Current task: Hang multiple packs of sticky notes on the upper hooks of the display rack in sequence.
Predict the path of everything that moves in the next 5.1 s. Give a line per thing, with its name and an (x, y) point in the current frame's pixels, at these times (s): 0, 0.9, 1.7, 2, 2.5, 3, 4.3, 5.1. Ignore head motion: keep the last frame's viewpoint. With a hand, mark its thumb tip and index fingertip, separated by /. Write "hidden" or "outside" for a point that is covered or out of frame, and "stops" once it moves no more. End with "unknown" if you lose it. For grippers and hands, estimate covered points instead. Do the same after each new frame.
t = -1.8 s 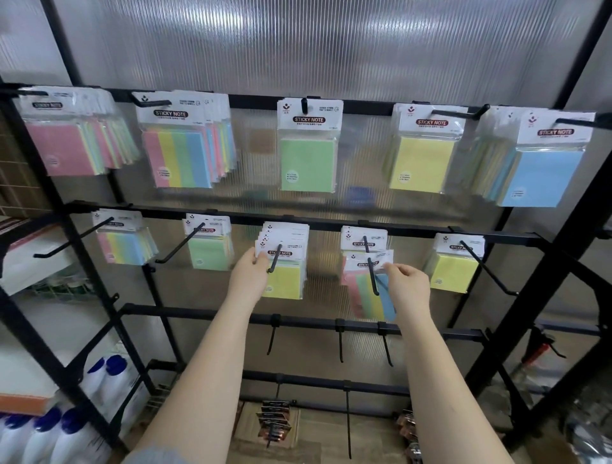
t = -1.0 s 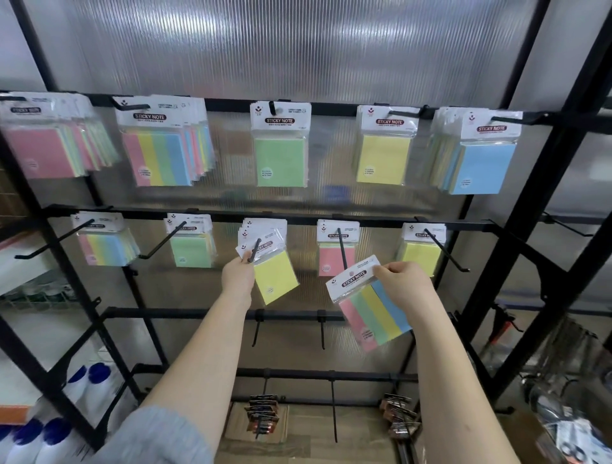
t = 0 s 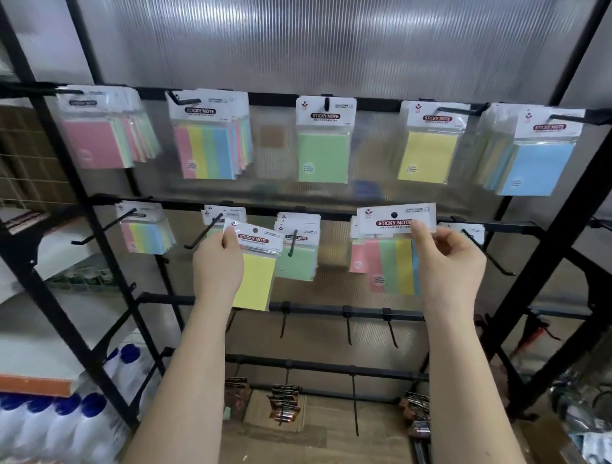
striped sticky note pack (pink, green, yellow, blue): (397, 251) (252, 215) (180, 140) (193, 139) (213, 138) (214, 144) stops
yellow sticky note pack: (252, 268) (140, 241) (102, 227) (113, 219) (119, 210) (138, 216) (477, 158) (471, 152)
left hand: (226, 226)/(231, 253) (110, 197)/(123, 224) (72, 178)/(93, 203) (84, 174)/(105, 198) (92, 165)/(111, 188) (115, 166)/(127, 195) (462, 105)/(453, 145) (454, 107)/(445, 142)
right hand: (417, 217)/(416, 239) (264, 179)/(256, 195) (186, 95)/(183, 121) (196, 96)/(199, 122) (217, 98)/(234, 104) (269, 180)/(259, 185) (503, 239)/(491, 236) (503, 234)/(492, 232)

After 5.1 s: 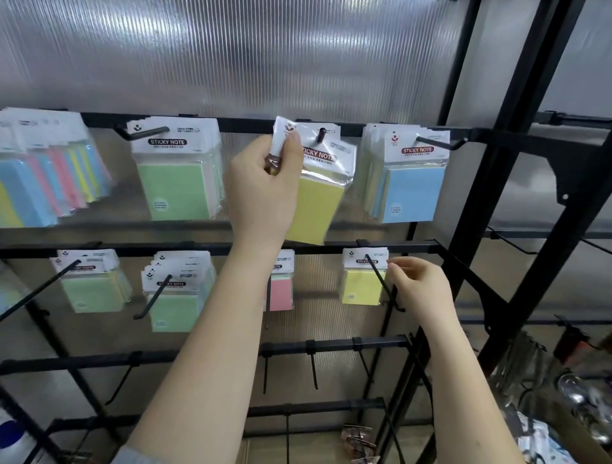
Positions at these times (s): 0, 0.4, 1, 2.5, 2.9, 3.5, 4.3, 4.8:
yellow sticky note pack: (316, 187) (309, 177) (308, 173) stops
yellow sticky note pack: (363, 277) (363, 277) (363, 281) (405, 326) (398, 317) (401, 318) (394, 300) (348, 220)
pink sticky note pack: (279, 282) (279, 282) (279, 282) (278, 280) (275, 284) (277, 303) (237, 355) (195, 293)
left hand: (293, 132)/(282, 175) (294, 135)/(280, 167) (285, 143)/(277, 150) (258, 287)/(269, 287) (262, 272)/(264, 282) (257, 278)/(269, 290) (221, 302)/(231, 325) (168, 237)/(175, 277)
right hand: (394, 264)/(385, 261) (392, 274)/(381, 271) (380, 271)/(383, 274) (416, 281)/(410, 299) (411, 272)/(400, 288) (416, 274)/(405, 291) (416, 259)/(405, 274) (356, 177)/(358, 197)

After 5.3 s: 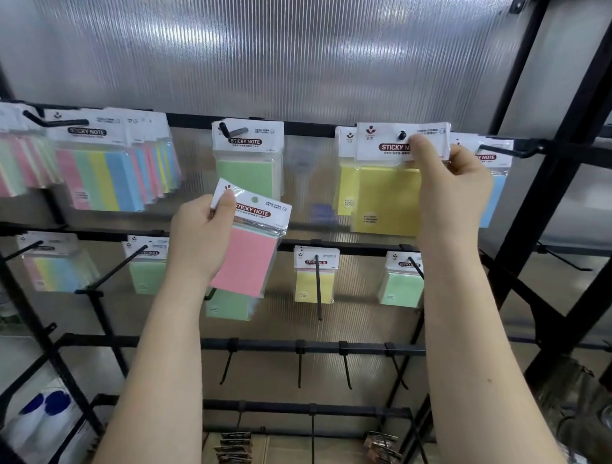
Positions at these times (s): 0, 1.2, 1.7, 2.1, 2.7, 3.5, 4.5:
yellow sticky note pack: (394, 180) (368, 172) stops
pink sticky note pack: (248, 240) (214, 263) (87, 291) outside outside outside outside
left hand: (224, 187)/(230, 214) (176, 204)/(194, 237) (22, 236)/(67, 259) outside outside outside outside
right hand: (415, 138)/(423, 171) (375, 200)/(399, 179) (277, 255)/(284, 234) (160, 253)/(159, 249) (100, 270)/(113, 267) (116, 255)/(127, 253) (159, 250)/(169, 256)

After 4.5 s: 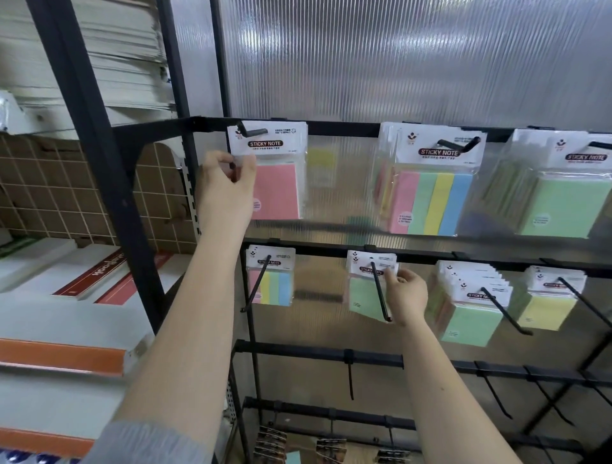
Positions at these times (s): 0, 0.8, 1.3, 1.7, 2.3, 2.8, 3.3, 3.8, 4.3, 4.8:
green sticky note pack: (371, 287) (393, 335) (408, 352) (402, 346) (397, 347) (424, 355) (570, 343) outside outside outside
striped sticky note pack (pink, yellow, green, blue): (271, 277) (271, 277) (276, 280) (281, 281) (258, 314) (247, 326) (334, 298) (475, 314) (487, 297) (478, 279)
left hand: (247, 151)/(229, 153) (250, 249)/(249, 243) (248, 266)/(249, 262) (264, 276)/(268, 280) (238, 280)/(243, 303) (228, 279)/(235, 300) (323, 251)/(311, 291) (464, 264)/(466, 312) (493, 243)/(465, 288) (475, 226)/(465, 274)
right hand: (388, 268)/(388, 273) (407, 289)/(407, 314) (413, 291)/(415, 316) (408, 284)/(413, 309) (417, 284)/(424, 320) (463, 300)/(463, 347) outside outside outside outside

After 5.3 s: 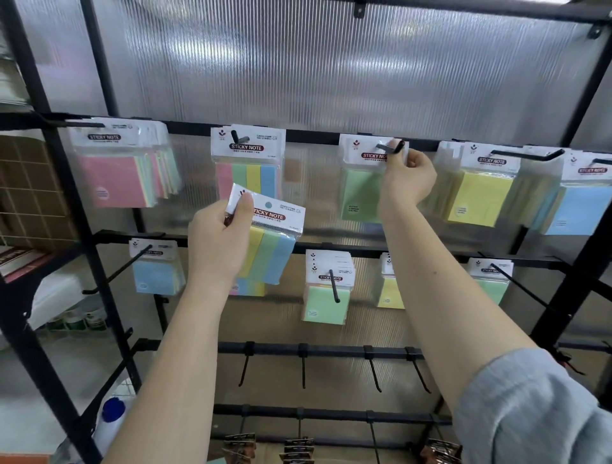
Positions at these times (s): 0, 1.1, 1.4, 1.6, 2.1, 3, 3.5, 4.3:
striped sticky note pack (pink, yellow, green, blue): (264, 236) (222, 176) (231, 180) (236, 177) (243, 177) stops
green sticky note pack: (328, 293) (328, 293) (328, 293) (328, 293) (325, 293) (327, 308) (342, 328) (346, 297)
left hand: (244, 191)/(239, 234) (220, 130)/(224, 150) (226, 132)/(228, 163) (233, 134)/(229, 164) (237, 136)/(212, 138) (212, 198)/(209, 202) (224, 242)/(223, 241) (227, 260)/(234, 261)
right hand: (398, 141)/(395, 150) (346, 270)/(338, 263) (346, 273)/(339, 266) (348, 275)/(341, 269) (348, 281)/(346, 278) (348, 277)/(338, 291) (357, 283)/(354, 303) (354, 245)/(349, 266)

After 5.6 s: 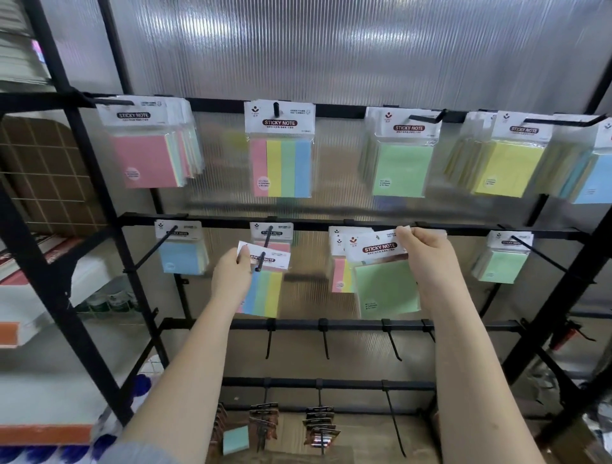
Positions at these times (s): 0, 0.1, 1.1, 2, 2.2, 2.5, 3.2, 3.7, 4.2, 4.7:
green sticky note pack: (383, 276) (381, 276) (388, 259) (397, 247) (398, 246) (400, 242) (416, 206) (436, 160) (428, 162) (406, 155)
striped sticky note pack (pink, blue, green, yellow): (261, 280) (258, 288) (263, 205) (273, 151) (275, 157) (277, 154) stops
left hand: (244, 245)/(249, 265) (242, 249)/(243, 272) (246, 152)/(258, 166) (251, 97)/(245, 130) (252, 105)/(249, 137) (262, 108)/(249, 141) (244, 162)/(244, 164) (242, 250)/(247, 250) (248, 245)/(248, 244) (251, 239)/(254, 239)
right hand: (396, 227)/(395, 249) (393, 229)/(390, 252) (413, 212)/(406, 239) (427, 200)/(413, 223) (426, 196)/(412, 222) (427, 194)/(415, 220) (451, 151)/(435, 185) (472, 96)/(479, 135) (453, 108)/(459, 139) (439, 111)/(427, 119)

